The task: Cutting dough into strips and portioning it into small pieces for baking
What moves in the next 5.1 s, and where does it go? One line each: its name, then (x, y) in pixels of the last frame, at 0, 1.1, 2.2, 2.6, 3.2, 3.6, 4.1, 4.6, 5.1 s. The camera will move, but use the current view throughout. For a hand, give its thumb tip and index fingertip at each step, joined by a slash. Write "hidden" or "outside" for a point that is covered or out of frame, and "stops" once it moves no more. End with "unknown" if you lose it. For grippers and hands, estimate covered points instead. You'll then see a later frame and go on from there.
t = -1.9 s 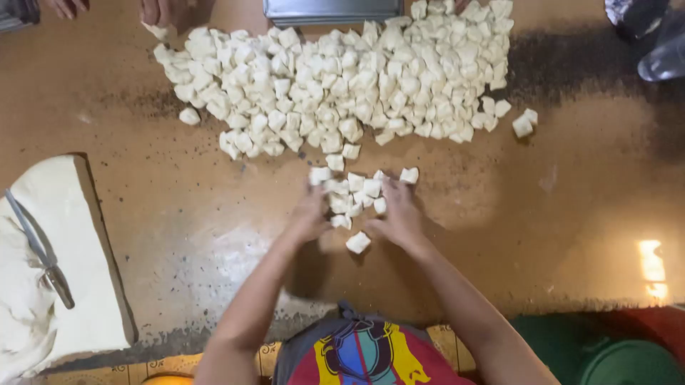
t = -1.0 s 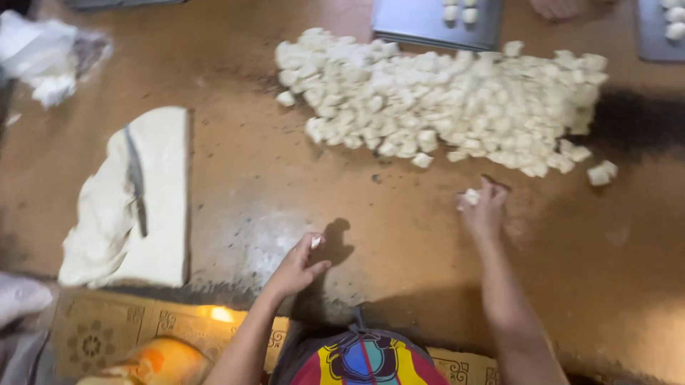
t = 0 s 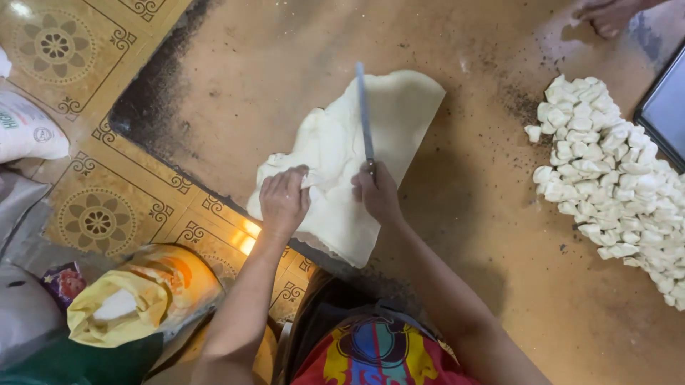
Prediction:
long kitchen knife: (367, 130) (416, 204) (419, 109) (331, 302) (418, 84) (338, 260) (392, 129) (329, 245) (375, 133)
large flat slab of dough: (345, 166) (338, 163) (316, 146) stops
left hand: (307, 185)/(306, 175) (274, 115)/(245, 87) (271, 114)/(261, 105) (261, 182)/(251, 156) (262, 185)/(255, 167) (260, 177)/(250, 158) (232, 181)/(218, 159) stops
right hand: (361, 172)/(360, 170) (410, 249)/(410, 235) (415, 130)/(432, 93) (312, 349)/(338, 302) (398, 112)/(419, 87) (319, 293)/(337, 259) (367, 167)/(391, 136) (317, 279)/(335, 238) (355, 174)/(376, 142)

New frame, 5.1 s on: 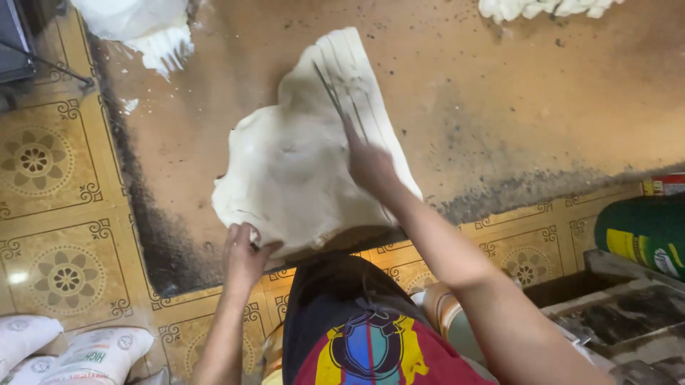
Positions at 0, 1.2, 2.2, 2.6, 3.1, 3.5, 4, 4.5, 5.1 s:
long kitchen knife: (338, 109) (281, 81) (357, 202) (276, 155) stops
long dough strip: hidden hidden (344, 178) (326, 154) (421, 203) (585, 210) (576, 177) (560, 148) (561, 150)
left hand: (281, 244)/(256, 241) (278, 246)/(253, 239) (312, 234)/(283, 210) (327, 203)/(316, 171) (356, 217)/(323, 160) (427, 241)/(415, 234) (565, 181)/(571, 153) (576, 116)/(584, 66) (568, 119)/(577, 111)
right hand: (356, 154)/(347, 115) (290, 121)/(284, 83) (360, 241)/(358, 201) (285, 89)/(289, 77) (447, 241)/(442, 209) outside (633, 179)/(642, 176) (622, 73)/(625, 61) (577, 113)/(576, 104)

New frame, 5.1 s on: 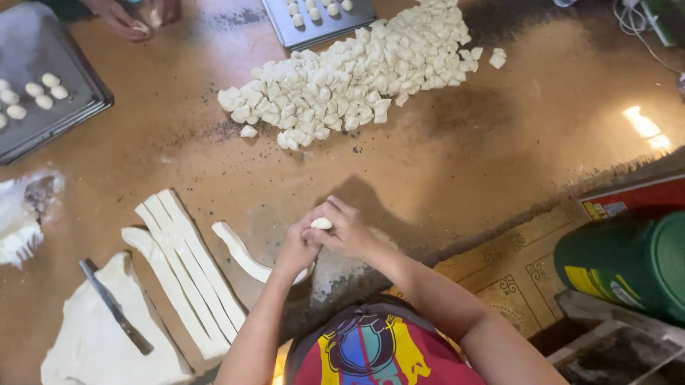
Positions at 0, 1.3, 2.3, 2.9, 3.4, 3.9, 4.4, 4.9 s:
long dough strip: (270, 275) (252, 277) (251, 276) (244, 273) (253, 271) (237, 271) (250, 269) (244, 258)
left hand: (321, 230)/(328, 221) (307, 231)/(310, 223) (300, 255)/(299, 221) (287, 260)/(284, 222) (306, 260)/(310, 255) (303, 253)/(301, 245) (306, 255)/(307, 261) (289, 247)/(291, 236)
right hand: (307, 230)/(312, 220) (285, 236)/(290, 221) (309, 241)/(311, 206) (296, 242)/(299, 212) (292, 228)/(303, 215) (306, 233)/(313, 201) (295, 230)/(307, 228) (282, 245)/(275, 232)

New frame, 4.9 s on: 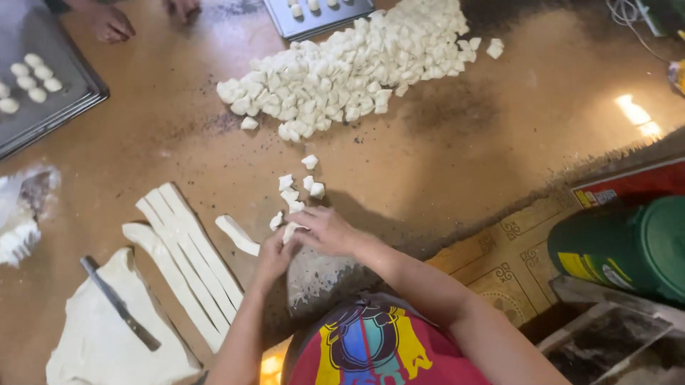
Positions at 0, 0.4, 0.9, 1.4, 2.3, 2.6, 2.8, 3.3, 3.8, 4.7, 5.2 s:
long dough strip: (255, 248) (271, 241) (270, 226) (276, 233) (315, 237) (304, 228) (308, 220) (304, 223) (300, 226) (315, 223) (306, 219)
left hand: (297, 237)/(298, 226) (323, 240)/(318, 245) (308, 228)/(310, 215) (306, 239)/(305, 193) (328, 235)/(323, 247) (303, 243)/(303, 196) (312, 226)/(317, 209) (302, 231)/(309, 191) (304, 246)/(303, 200) (325, 233)/(321, 237) (308, 230)/(315, 219)
right hand: (291, 235)/(284, 221) (307, 213)/(321, 214) (291, 234)/(293, 211) (295, 235)/(302, 228) (310, 212)/(321, 213) (296, 242)/(299, 225) (297, 228)/(306, 214) (294, 228)/(293, 220) (296, 242)/(294, 212) (307, 211)/(315, 209) (298, 229)/(299, 214)

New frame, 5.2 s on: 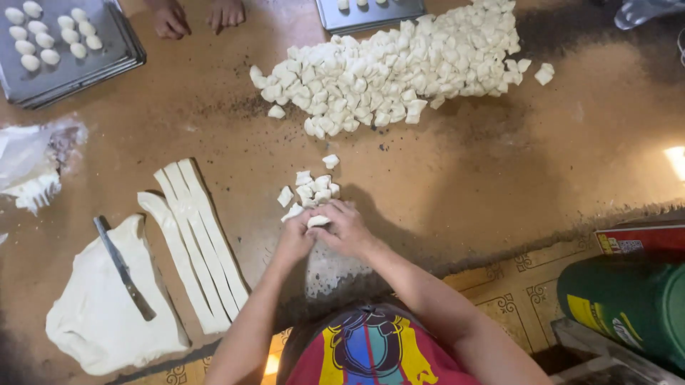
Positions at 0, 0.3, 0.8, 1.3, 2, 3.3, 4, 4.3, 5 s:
long dough strip: (181, 260) (181, 260) (181, 260) (181, 260) (294, 228) (280, 260) (286, 250) stops
handful of small dough pieces: (310, 189) (305, 191) (269, 119) hidden hidden hidden hidden hidden hidden
left hand: (318, 233)/(327, 223) (327, 225)/(325, 218) (277, 152)/(259, 115) (216, 267)/(213, 248) (203, 290)/(196, 278) (356, 240)/(353, 228) (363, 236)/(362, 194) (365, 233)/(373, 217) (349, 228)/(357, 214)
right hand: (308, 230)/(311, 216) (331, 217)/(335, 185) (300, 137)/(294, 106) (149, 199)/(152, 180) (330, 202)/(332, 190) (349, 249)/(347, 235) (353, 238)/(351, 223) (360, 231)/(358, 219) (349, 227)/(345, 219)

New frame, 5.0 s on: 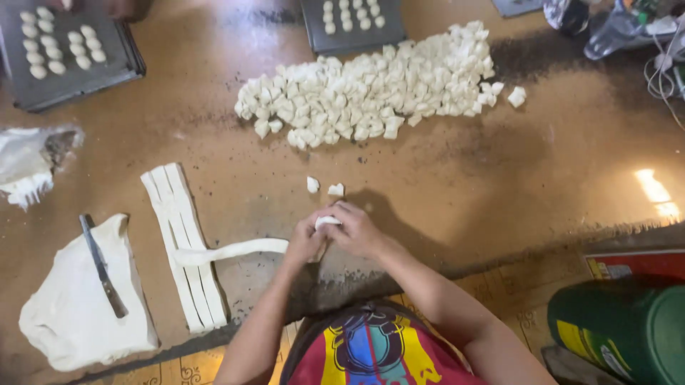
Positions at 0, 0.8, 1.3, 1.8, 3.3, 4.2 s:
long dough strip: (262, 246) (264, 245) (259, 246) (258, 245) (250, 245) (224, 248)
left hand: (324, 226)/(333, 214) (343, 245)/(342, 250) (330, 223)/(336, 207) (315, 235)/(322, 200) (316, 247)/(328, 237) (277, 230)/(279, 207)
right hand: (321, 222)/(318, 215) (332, 220)/(348, 223) (318, 224)/(325, 215) (314, 230)/(314, 223) (315, 215)/(324, 205) (267, 228)/(265, 224)

